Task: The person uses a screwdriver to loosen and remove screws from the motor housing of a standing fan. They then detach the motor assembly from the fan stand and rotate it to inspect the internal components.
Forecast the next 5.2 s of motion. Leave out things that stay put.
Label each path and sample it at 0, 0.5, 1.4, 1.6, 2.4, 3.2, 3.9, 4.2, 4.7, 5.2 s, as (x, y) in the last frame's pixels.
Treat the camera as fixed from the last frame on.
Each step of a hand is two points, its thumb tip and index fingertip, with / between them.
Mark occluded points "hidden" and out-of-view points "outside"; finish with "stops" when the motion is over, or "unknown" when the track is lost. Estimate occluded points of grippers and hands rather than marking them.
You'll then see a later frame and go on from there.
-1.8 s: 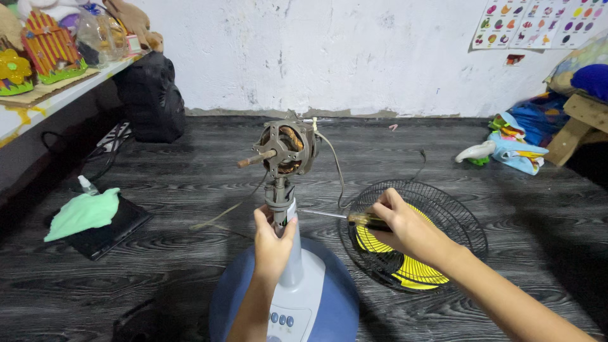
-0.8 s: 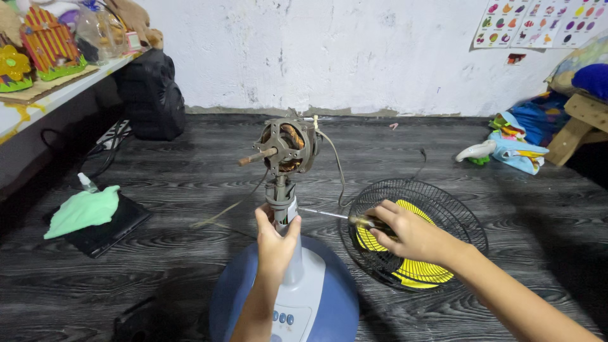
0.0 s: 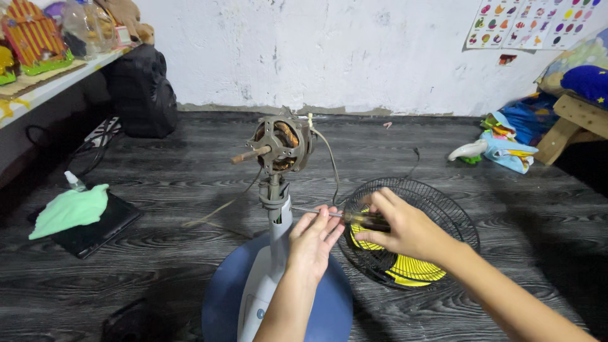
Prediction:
screwdriver with yellow and black handle: (350, 217) (347, 219) (374, 230) (381, 231) (372, 223) (356, 214) (351, 214) (352, 216) (347, 222) (340, 219)
small metal nut: hidden hidden (133, 307) (129, 307) (181, 284) (184, 337) outside stops
left hand: (323, 211)/(326, 208) (306, 247)/(312, 242) (125, 306)/(123, 300) (135, 307)/(128, 302) (190, 282)/(189, 278) outside/(184, 332) (253, 336)/outside (249, 336)/outside (274, 229)/(270, 212) (270, 227)/(270, 205)
right hand: (361, 238)/(363, 205) (364, 219)/(367, 228) (385, 235)/(391, 238) (391, 234)/(393, 236) (382, 228)/(393, 236) (362, 220)/(375, 224) (366, 219)/(372, 220) (367, 221)/(371, 219) (363, 242)/(363, 217) (366, 232)/(360, 215)

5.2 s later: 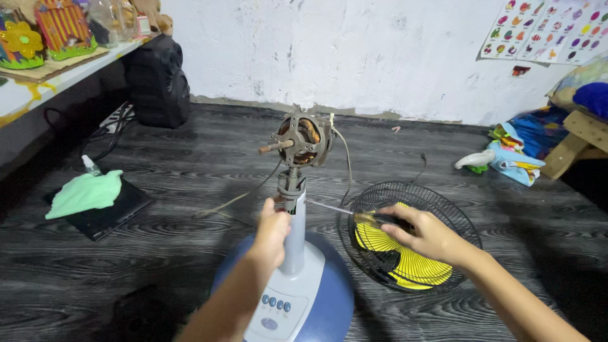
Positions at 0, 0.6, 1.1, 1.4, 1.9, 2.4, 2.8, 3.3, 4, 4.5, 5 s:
left hand: (288, 221)/(288, 199) (290, 222)/(288, 199) (290, 220)/(290, 201) (288, 222)/(290, 202) (288, 221)/(289, 201) (291, 219)/(289, 201) (291, 222)/(289, 199) (293, 220)/(289, 199) (292, 219)/(290, 197) (291, 219)/(290, 197) (294, 216)/(273, 203)
right hand: (386, 230)/(381, 214) (387, 226)/(384, 212) (380, 236)/(383, 216) (378, 227)/(378, 213) (380, 239)/(379, 219) (383, 236)/(379, 218) (378, 237)/(376, 215) (379, 237)/(375, 217) (374, 239)/(378, 216) (379, 237)/(378, 215) (380, 226)/(376, 212)

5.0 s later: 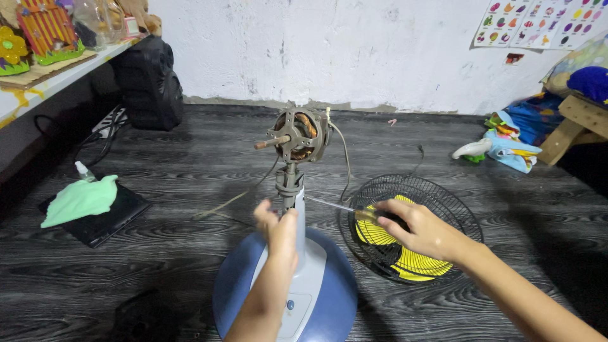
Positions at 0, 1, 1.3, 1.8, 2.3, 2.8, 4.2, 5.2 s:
left hand: (293, 213)/(271, 201) (305, 195)/(307, 196) stops
right hand: (381, 221)/(377, 207) (382, 231)/(381, 209) (387, 229)/(387, 224) (383, 229)/(386, 212) (384, 228)/(379, 209) (384, 232)/(385, 209) (385, 226)/(386, 220) (381, 228)/(379, 212)

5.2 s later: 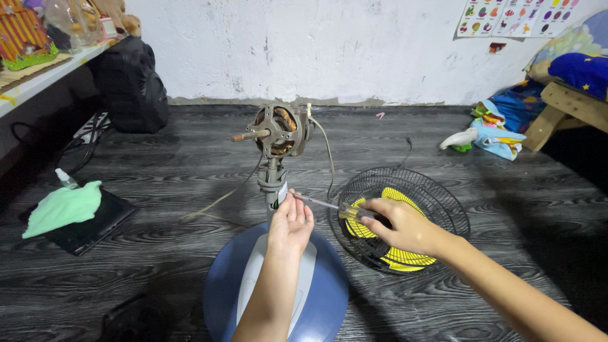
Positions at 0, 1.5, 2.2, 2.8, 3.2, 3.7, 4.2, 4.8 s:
left hand: (287, 195)/(290, 191) (287, 195)/(289, 193) (289, 195)/(292, 193) (287, 202)/(284, 202) (290, 202)/(283, 203) (287, 196)/(289, 193) (287, 196)/(288, 194) (288, 199)/(285, 200)

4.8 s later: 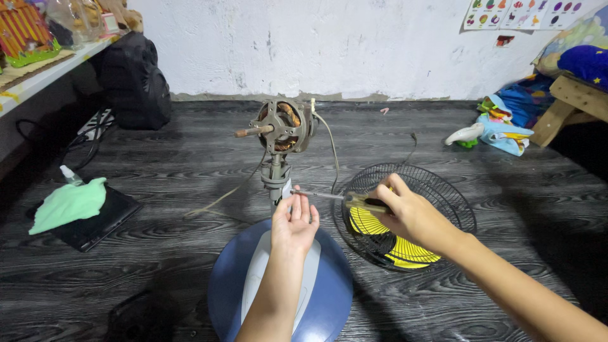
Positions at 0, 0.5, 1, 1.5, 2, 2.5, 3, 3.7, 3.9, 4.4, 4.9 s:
left hand: (292, 196)/(289, 197) (291, 195)/(292, 192) (290, 192)/(294, 189) (292, 191)/(294, 189) (292, 192)/(294, 188) (295, 208)/(291, 196) (294, 197)/(289, 198) (291, 191)/(293, 190) stops
right hand: (374, 216)/(369, 196) (370, 220)/(368, 198) (372, 218)/(369, 199) (372, 224)/(368, 189) (373, 223)/(373, 201) (376, 225)/(370, 208) (371, 215)/(367, 196) (374, 220)/(373, 210) (375, 220)/(374, 200) stops

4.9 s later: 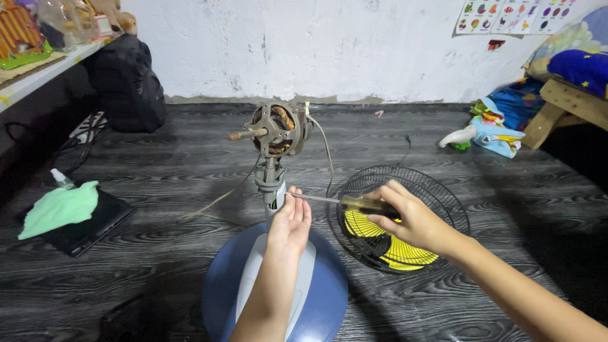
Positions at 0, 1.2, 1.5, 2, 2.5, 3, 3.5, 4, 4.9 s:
right hand: (371, 220)/(368, 202) (373, 219)/(365, 194) (362, 229)/(364, 209) (373, 219)/(371, 205) (376, 201)/(365, 202) (372, 223)/(363, 206) (370, 207)/(355, 220) (369, 217)/(353, 199) (371, 233)/(354, 206)

